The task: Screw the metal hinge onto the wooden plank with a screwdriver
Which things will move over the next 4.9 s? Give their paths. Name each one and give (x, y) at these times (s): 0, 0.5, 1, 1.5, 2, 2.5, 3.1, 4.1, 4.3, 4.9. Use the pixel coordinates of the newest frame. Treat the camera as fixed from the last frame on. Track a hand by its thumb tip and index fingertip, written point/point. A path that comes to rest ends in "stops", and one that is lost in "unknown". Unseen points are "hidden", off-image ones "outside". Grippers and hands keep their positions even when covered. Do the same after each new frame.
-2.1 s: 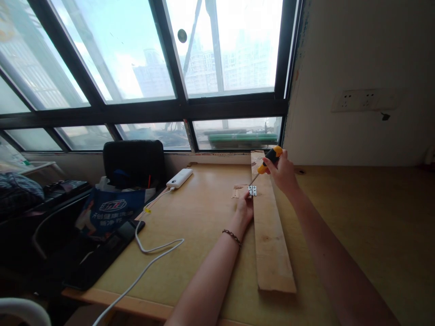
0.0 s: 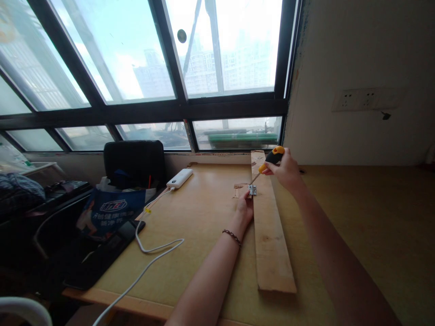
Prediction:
left hand: (252, 191)/(254, 189) (251, 191)/(252, 189) (251, 191)/(253, 189) (251, 191)/(252, 189) (251, 191)/(253, 189) (247, 190)/(249, 197) stops

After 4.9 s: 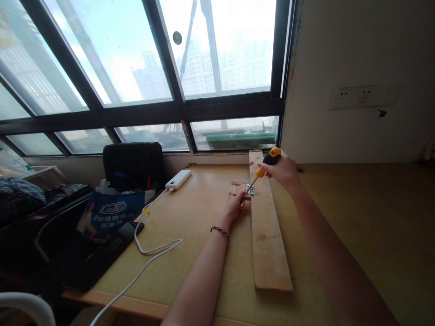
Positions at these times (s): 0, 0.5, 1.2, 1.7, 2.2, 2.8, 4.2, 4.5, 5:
yellow and black screwdriver: (266, 166) (266, 167) (292, 182) (288, 207) (286, 211) (289, 202) stops
left hand: (246, 190)/(248, 194) (246, 190)/(249, 193) (246, 190)/(248, 193) (246, 190)/(249, 193) (246, 190)/(248, 193) (246, 190)/(247, 193) (238, 187)/(241, 189) (238, 186)/(240, 189) (232, 186)/(230, 185)
right hand: (259, 164)/(269, 158) (260, 169)/(266, 160) (292, 187)/(288, 176) (298, 216)/(282, 205) (295, 218)/(280, 210) (253, 197)/(258, 176) (248, 198)/(251, 181) stops

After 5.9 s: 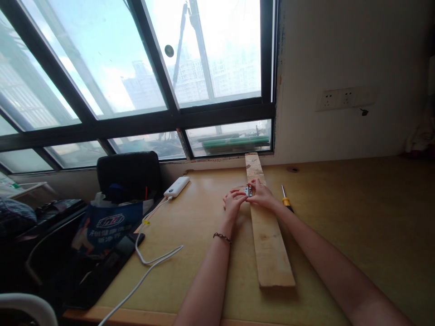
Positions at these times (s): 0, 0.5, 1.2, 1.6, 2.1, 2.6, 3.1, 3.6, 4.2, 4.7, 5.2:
left hand: (247, 196)/(246, 195) (246, 195)/(245, 195) (247, 196)/(245, 195) (246, 196)/(244, 194) (246, 195)/(244, 193) (245, 194)/(244, 193) (226, 192)/(223, 190) (221, 192)/(230, 197) (246, 193)/(246, 194) stops

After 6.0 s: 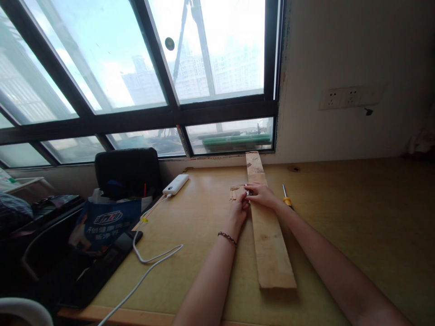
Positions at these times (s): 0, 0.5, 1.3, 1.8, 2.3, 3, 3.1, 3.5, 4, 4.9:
left hand: (246, 192)/(246, 192) (230, 185)/(227, 186) (248, 186)/(245, 188) (247, 186)/(244, 190) (247, 186)/(247, 188) (251, 188)/(248, 186) (250, 190)/(247, 187) (250, 188)/(247, 187) (250, 187)/(246, 185) (242, 179)/(239, 178)
right hand: (247, 198)/(243, 187) (247, 198)/(243, 187) (246, 198)/(242, 189) (248, 198)/(245, 191) (248, 202)/(247, 187) (247, 200)/(247, 179) (246, 200)/(247, 180) (246, 200)/(247, 182) stops

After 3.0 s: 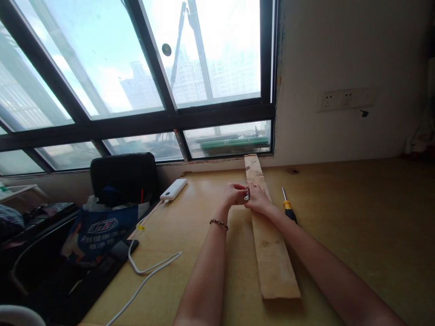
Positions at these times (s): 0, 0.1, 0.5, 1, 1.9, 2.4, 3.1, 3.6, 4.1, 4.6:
small wooden block: (239, 200) (239, 200) (239, 200) (239, 200) (239, 200) (234, 195) (195, 208) (185, 212) (180, 216) (180, 216)
left hand: (250, 192)/(247, 190) (250, 194)/(247, 191) (250, 192)/(247, 191) (249, 191)/(245, 189) (242, 183)/(238, 182) (229, 189)/(226, 194) (193, 199)/(193, 205) (186, 202)/(179, 206) (197, 204)/(190, 206) (204, 206)/(204, 206)
right hand: (246, 204)/(246, 183) (246, 204)/(246, 184) (246, 204)/(246, 186) (245, 205)/(246, 188) (245, 205)/(246, 188) (243, 205)/(246, 188) (251, 187)/(258, 174) (291, 205)/(293, 199) (290, 206)/(290, 200) (288, 208)/(287, 202)

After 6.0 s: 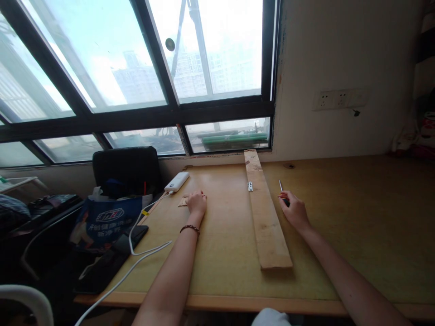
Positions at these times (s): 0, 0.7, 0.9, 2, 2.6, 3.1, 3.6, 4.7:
yellow and black screwdriver: (283, 195) (283, 195) (284, 198) (276, 147) (266, 155) stops
left hand: (205, 196)/(202, 195) (206, 195)/(205, 195) (211, 192)/(211, 191) (252, 185)/(254, 185) stops
right hand: (281, 199)/(280, 195) (281, 201)/(280, 196) (281, 206)/(286, 198) (280, 139)/(279, 143) (262, 148)/(267, 150) (262, 148)/(267, 150) (261, 149)/(266, 150) (258, 153)/(265, 152)

